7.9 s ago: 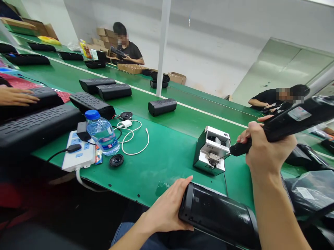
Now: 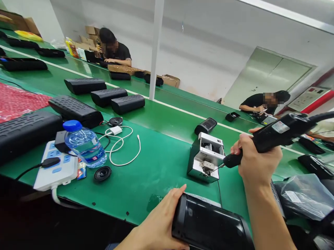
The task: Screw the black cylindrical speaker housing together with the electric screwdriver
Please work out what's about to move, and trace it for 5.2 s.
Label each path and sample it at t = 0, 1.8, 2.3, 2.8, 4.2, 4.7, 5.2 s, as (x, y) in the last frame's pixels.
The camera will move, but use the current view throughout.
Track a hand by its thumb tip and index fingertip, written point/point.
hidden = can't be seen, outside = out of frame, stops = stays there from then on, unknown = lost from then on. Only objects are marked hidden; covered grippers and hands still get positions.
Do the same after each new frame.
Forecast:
black electric screwdriver: (267, 138) hidden hidden (257, 155) hidden (237, 166) (233, 169)
black cylindrical speaker housing: (211, 225) (202, 216) (203, 221) (204, 225) (215, 230) (196, 222) hidden
left hand: outside/(183, 188) (188, 241)/(190, 190) unknown

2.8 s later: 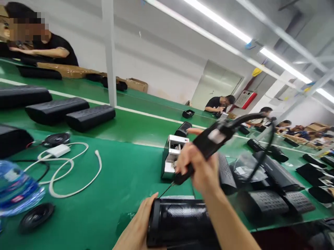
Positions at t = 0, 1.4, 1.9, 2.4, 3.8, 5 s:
black electric screwdriver: (205, 147) hidden (197, 160) (195, 162) (212, 129) hidden
black cylindrical speaker housing: (183, 222) (192, 222) (176, 222) hidden (191, 220) (174, 212)
left hand: (159, 241)/(157, 190) outside/(163, 192) (154, 240)/(157, 197) unknown

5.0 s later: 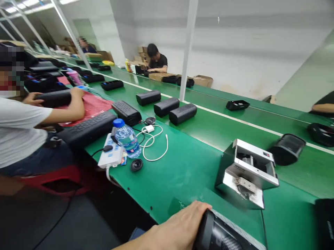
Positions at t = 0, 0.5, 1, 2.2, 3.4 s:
black cylindrical speaker housing: (224, 237) outside outside outside outside
left hand: outside/(212, 213) outside/(211, 207) outside/(212, 204) outside/(211, 207) outside/(213, 207)

